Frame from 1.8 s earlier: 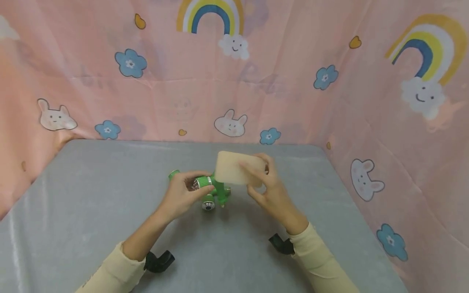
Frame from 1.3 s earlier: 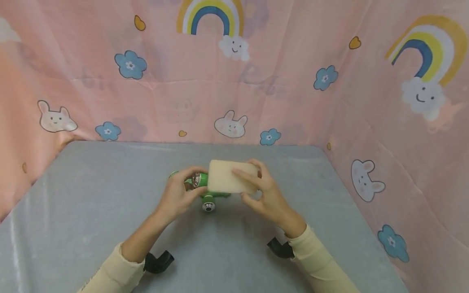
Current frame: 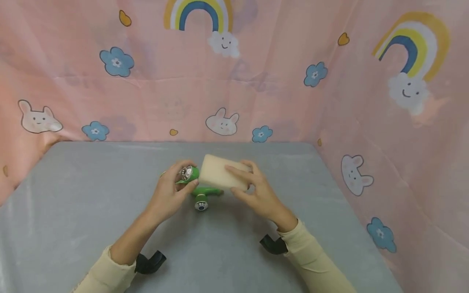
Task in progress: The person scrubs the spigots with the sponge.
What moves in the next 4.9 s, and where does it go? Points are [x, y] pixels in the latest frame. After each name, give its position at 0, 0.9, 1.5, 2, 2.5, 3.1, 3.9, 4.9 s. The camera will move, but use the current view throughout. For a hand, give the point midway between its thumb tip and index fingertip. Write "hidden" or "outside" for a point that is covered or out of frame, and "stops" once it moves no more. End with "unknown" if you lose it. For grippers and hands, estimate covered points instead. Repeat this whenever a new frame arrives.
beige sponge: [224, 173] [221, 177] [234, 166] [241, 164] [231, 173] [241, 163] [230, 169] [241, 171]
left hand: [205, 172] [203, 173] [200, 170] [196, 165] [199, 166] [199, 165] [207, 169] [209, 177]
right hand: [236, 176] [234, 179] [245, 171] [252, 170] [246, 175] [253, 167] [243, 172] [251, 172]

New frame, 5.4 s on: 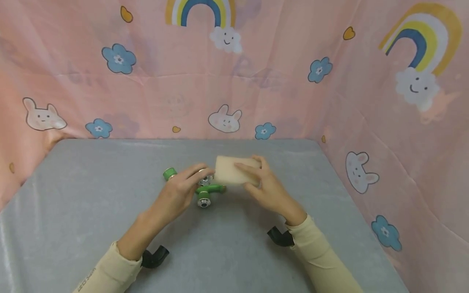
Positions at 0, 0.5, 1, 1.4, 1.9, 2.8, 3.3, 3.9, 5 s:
green spigot with chrome cap: [204, 180] [202, 176] [194, 173] [195, 177] [195, 176] [200, 180] [196, 173] [206, 176] [212, 184]
beige sponge: [237, 171] [234, 168] [246, 161] [233, 165] [238, 156] [235, 160] [245, 160] [249, 162] [235, 173]
left hand: [213, 175] [211, 175] [199, 163] [201, 164] [201, 165] [205, 174] [204, 173] [209, 178] [212, 179]
right hand: [248, 172] [246, 172] [257, 165] [248, 169] [253, 161] [249, 163] [256, 162] [257, 163] [247, 170]

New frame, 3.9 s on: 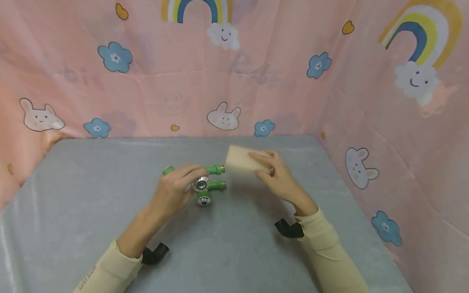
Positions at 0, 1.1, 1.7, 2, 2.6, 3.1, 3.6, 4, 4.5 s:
green spigot with chrome cap: [205, 175] [211, 183] [199, 175] [197, 175] [209, 188] [201, 177] [194, 184] [198, 175] [193, 181]
beige sponge: [248, 160] [234, 171] [234, 166] [237, 169] [221, 170] [239, 157] [224, 169] [236, 163] [223, 172]
right hand: [257, 161] [246, 168] [246, 169] [248, 172] [237, 173] [251, 162] [239, 173] [250, 167] [238, 175]

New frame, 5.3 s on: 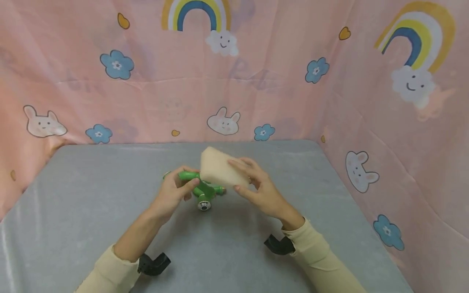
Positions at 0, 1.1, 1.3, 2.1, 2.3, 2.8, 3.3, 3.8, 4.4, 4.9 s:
green spigot with chrome cap: [199, 180] [196, 181] [192, 174] [196, 178] [197, 178] [206, 186] [202, 183] [207, 187] [193, 169] [198, 181]
beige sponge: [224, 168] [225, 169] [231, 167] [229, 168] [235, 169] [234, 165] [241, 173] [227, 171] [233, 159] [237, 159]
right hand: [238, 173] [239, 172] [244, 169] [242, 171] [248, 171] [248, 166] [253, 172] [242, 170] [247, 164] [250, 163]

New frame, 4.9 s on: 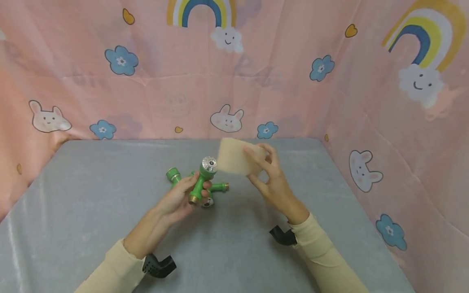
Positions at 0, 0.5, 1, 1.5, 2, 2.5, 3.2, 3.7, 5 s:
green spigot with chrome cap: [202, 178] [198, 180] [199, 177] [200, 176] [200, 176] [182, 160] [152, 162] [143, 172] [140, 182]
beige sponge: [240, 157] [231, 165] [232, 159] [240, 154] [226, 163] [235, 158] [250, 156] [252, 163] [252, 178]
left hand: [212, 172] [209, 172] [211, 170] [214, 172] [213, 169] [191, 156] [158, 158] [150, 168] [144, 179]
right hand: [253, 161] [243, 169] [247, 165] [253, 161] [238, 169] [248, 164] [261, 160] [262, 164] [263, 178]

